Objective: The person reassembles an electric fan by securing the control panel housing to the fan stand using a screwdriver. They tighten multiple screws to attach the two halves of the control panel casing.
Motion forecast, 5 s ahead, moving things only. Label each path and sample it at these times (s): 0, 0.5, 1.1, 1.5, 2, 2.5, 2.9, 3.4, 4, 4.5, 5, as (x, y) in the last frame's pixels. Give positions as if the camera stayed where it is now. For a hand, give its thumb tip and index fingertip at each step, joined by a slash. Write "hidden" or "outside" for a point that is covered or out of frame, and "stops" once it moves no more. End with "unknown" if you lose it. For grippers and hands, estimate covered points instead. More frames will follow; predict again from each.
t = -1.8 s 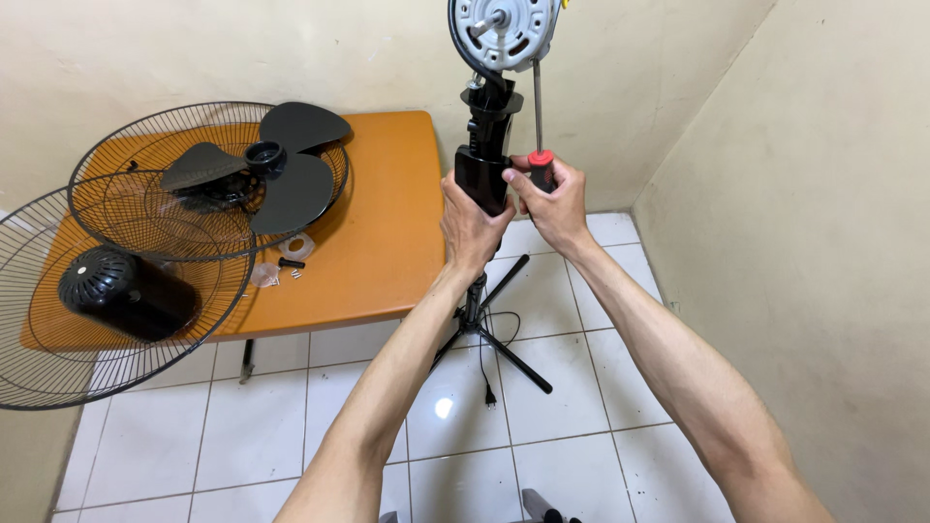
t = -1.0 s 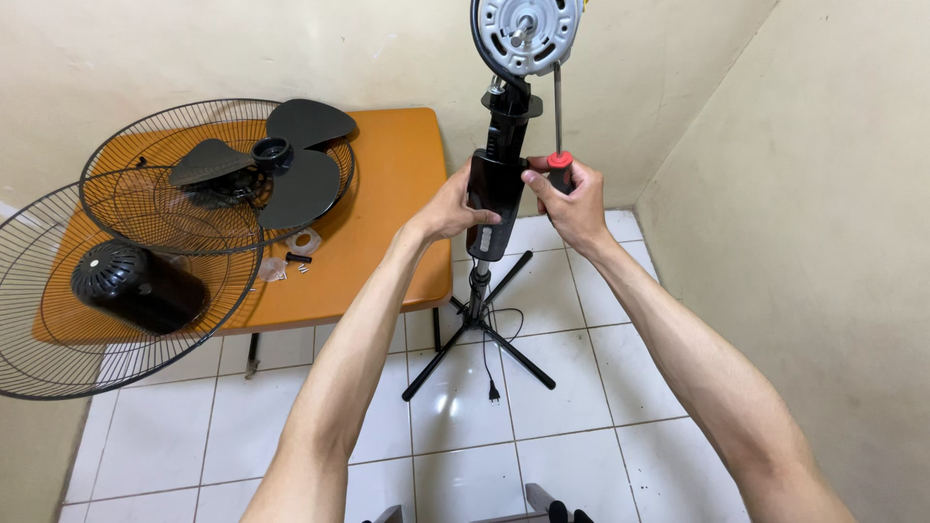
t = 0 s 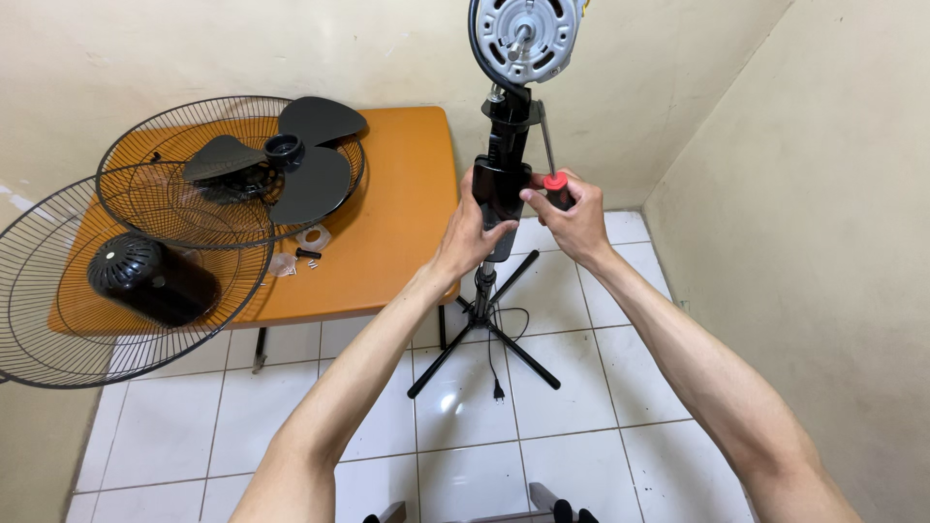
red and black screwdriver: (555, 180) (545, 179) (536, 177) (539, 173) (537, 173) (533, 176) (534, 180) (530, 191) (528, 205) (532, 190) (540, 189)
black control panel cover: (500, 206) (491, 199) (483, 194) (485, 190) (482, 193) (477, 195) (475, 205) (472, 217) stops
black fan stand with motor: (506, 147) (495, 147) (486, 147) (488, 143) (481, 144) (476, 144) (474, 153) (477, 161) (482, 164) (493, 157) (509, 154)
left hand: (515, 225)/(477, 162) (522, 217)/(463, 170) (521, 196)/(455, 176) (517, 203)/(456, 175) (521, 204)/(454, 173) (522, 207)/(447, 168) (505, 236)/(442, 174) (507, 242)/(445, 188) stops
right hand: (524, 194)/(528, 187) (516, 194)/(521, 188) (510, 191)/(517, 182) (511, 189)/(514, 183) (523, 191)/(514, 181) (525, 197)/(509, 183) (520, 200)/(508, 189) (511, 218)/(511, 209) (504, 217)/(511, 199) (507, 195)/(521, 165) (516, 181)/(532, 161)

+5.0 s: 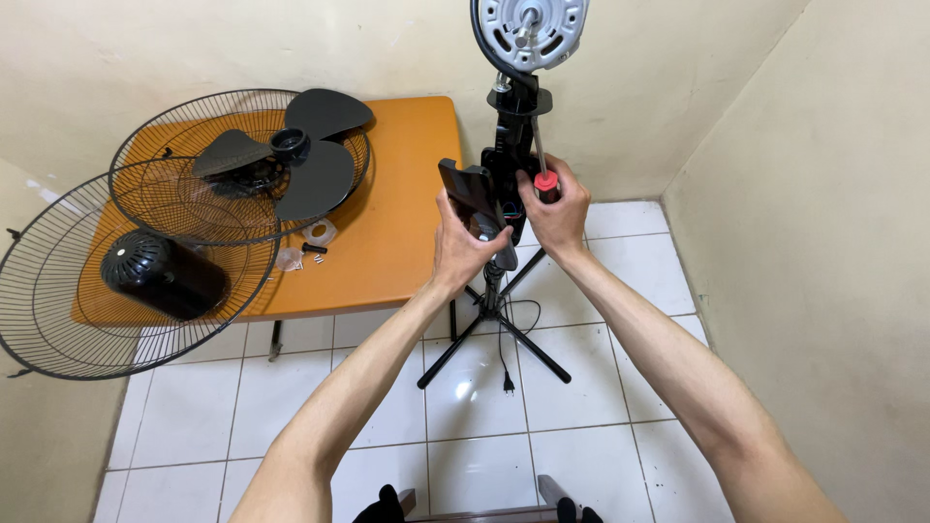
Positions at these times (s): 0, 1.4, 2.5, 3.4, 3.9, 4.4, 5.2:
red and black screwdriver: (545, 179) (550, 154) (520, 172) (565, 177) (563, 165) (555, 168) (562, 212)
black control panel cover: (477, 206) (473, 203) (472, 209) (504, 185) (503, 175) (497, 173) (517, 169)
black fan stand with motor: (513, 142) (522, 143) (515, 149) (514, 126) (512, 124) (503, 125) (526, 116)
left hand: (510, 229)/(451, 180) (504, 228)/(453, 176) (504, 231)/(442, 182) (529, 217)/(470, 161) (537, 190)/(476, 152) (534, 178)/(470, 156) (553, 179)/(481, 145)
right hand: (519, 171)/(537, 149) (521, 154)/(551, 99) (514, 161)/(540, 107) (529, 181)/(536, 158) (527, 169)/(533, 152) (524, 168)/(528, 156) (533, 220)/(537, 203)

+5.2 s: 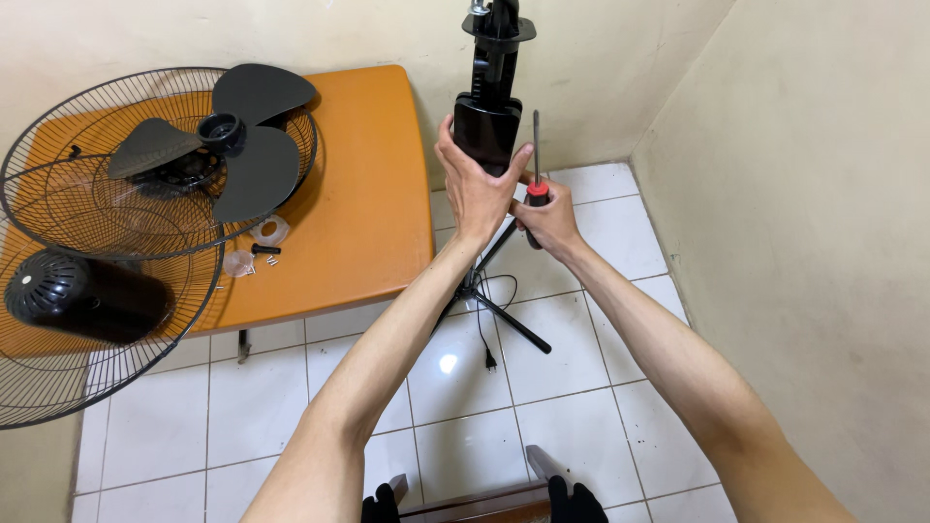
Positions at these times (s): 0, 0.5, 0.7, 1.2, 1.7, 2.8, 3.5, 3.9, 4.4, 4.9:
red and black screwdriver: (538, 187) (533, 190) (529, 187) (537, 180) (538, 185) (533, 187) (554, 238) (548, 185) (529, 165) (525, 158)
black control panel cover: (487, 144) (491, 158) (481, 156) (488, 152) (493, 156) (487, 164) (513, 242) (507, 227) (485, 217) (478, 188)
left hand: (526, 153)/(444, 118) (485, 178)/(450, 109) (472, 188)/(447, 111) (469, 182)/(447, 116) (470, 189)/(453, 125) (471, 203)/(454, 160) (476, 251)/(483, 236) (471, 239)/(477, 223) (460, 234)/(461, 214) (464, 217)/(458, 187)
right hand: (507, 198)/(510, 179) (497, 191)/(504, 185) (494, 189)/(503, 185) (500, 180)/(510, 174) (502, 188)/(513, 182) (501, 187)/(507, 174) (531, 245)/(525, 229) (511, 188)/(523, 170) (495, 170)/(513, 140) (493, 158)/(511, 146)

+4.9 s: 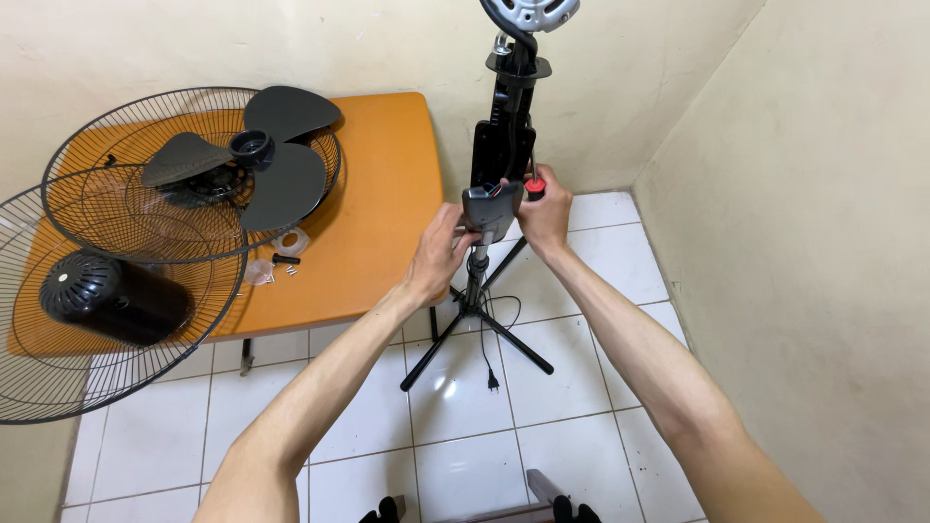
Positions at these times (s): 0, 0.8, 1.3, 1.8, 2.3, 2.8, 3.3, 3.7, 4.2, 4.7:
red and black screwdriver: (535, 185) (546, 194) (549, 191) (558, 149) (552, 145) (561, 147) (580, 146) (584, 154) (590, 139) (576, 206)
black control panel cover: (491, 211) (494, 179) (500, 167) (501, 162) (494, 159) (499, 163) (514, 169) (508, 192) (531, 172) (525, 190)
black fan stand with motor: (509, 113) (506, 108) (512, 104) (515, 102) (504, 105) (515, 110) (534, 114) (532, 126) (536, 124) (533, 142)
left hand: (477, 238)/(473, 210) (477, 206)/(466, 157) (505, 209)/(461, 156) (522, 197)/(463, 154) (522, 184)/(466, 153) (523, 189)/(477, 147) (524, 189)/(495, 134) (526, 181)/(527, 100) (543, 179)/(504, 109) (534, 191)/(505, 122)
right hand: (505, 183)/(522, 173) (511, 195)/(520, 195) (514, 189)/(522, 186) (524, 142)/(535, 117) (515, 144)/(525, 130) (521, 147)/(532, 139) (536, 145)/(551, 146) (542, 159)/(558, 158) (555, 146)/(558, 142) (546, 193)/(543, 176)

